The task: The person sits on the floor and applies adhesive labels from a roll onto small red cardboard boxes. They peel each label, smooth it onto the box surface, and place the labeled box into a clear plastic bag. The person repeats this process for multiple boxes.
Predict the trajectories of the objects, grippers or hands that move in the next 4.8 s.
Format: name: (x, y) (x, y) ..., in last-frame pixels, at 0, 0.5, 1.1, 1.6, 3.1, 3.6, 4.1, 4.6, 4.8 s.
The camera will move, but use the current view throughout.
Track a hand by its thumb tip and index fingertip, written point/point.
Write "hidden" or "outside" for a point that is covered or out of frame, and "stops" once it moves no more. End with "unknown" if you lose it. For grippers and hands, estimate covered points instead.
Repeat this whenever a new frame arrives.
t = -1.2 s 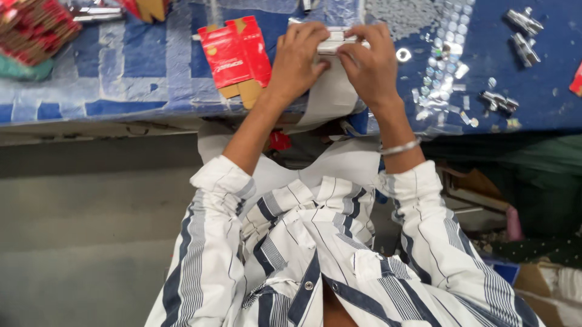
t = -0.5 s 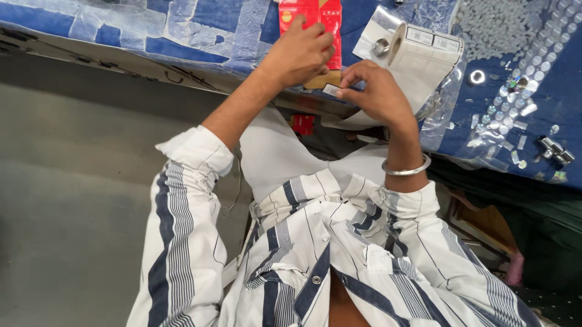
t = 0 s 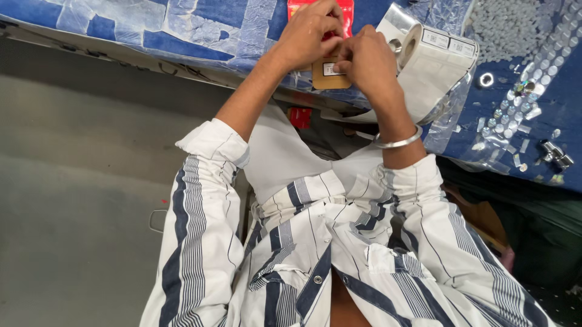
roll of white labels: (440, 55) (440, 55) (440, 55) (440, 55) (440, 65) (438, 68) (437, 54) stops
small white printed label: (333, 69) (345, 87) hidden hidden hidden hidden hidden hidden hidden
small white printed label: hidden hidden hidden hidden (444, 68) (452, 71) (370, 115) (350, 85) (346, 62)
left hand: (339, 40)/(336, 35) (339, 82)/(333, 76) unknown
right hand: (336, 70)/(345, 60) (328, 83)/(335, 61) (453, 113)/(462, 98) (405, 119)/(412, 107) (436, 81)/(458, 63) (450, 78)/(457, 76) (381, 120)/(385, 115) (353, 86)/(358, 81) (349, 64)/(356, 61)

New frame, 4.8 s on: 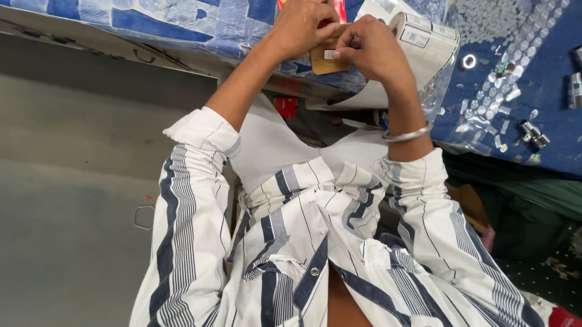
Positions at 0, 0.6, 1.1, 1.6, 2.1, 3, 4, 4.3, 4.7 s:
roll of white labels: (426, 41) (426, 41) (426, 41) (410, 60) (407, 62) (431, 59) (442, 43) stops
small white printed label: (333, 55) (347, 72) hidden hidden hidden hidden hidden hidden hidden
small white printed label: (416, 36) (416, 36) (416, 36) (416, 36) (407, 67) (403, 90) (394, 113) (377, 69) (338, 52)
left hand: (335, 28)/(328, 26) (344, 57)/(334, 52) (422, 71)/(443, 31) (405, 72)/(412, 55) (399, 74)/(408, 52) (396, 87)/(420, 45) unknown
right hand: (337, 58)/(343, 55) (338, 70)/(341, 62) (498, 88)/(497, 77) (423, 74)/(439, 59) (409, 78)/(423, 62) (415, 95)/(421, 90) (406, 111)/(411, 106) (386, 74)/(390, 69) (345, 47)/(349, 46)

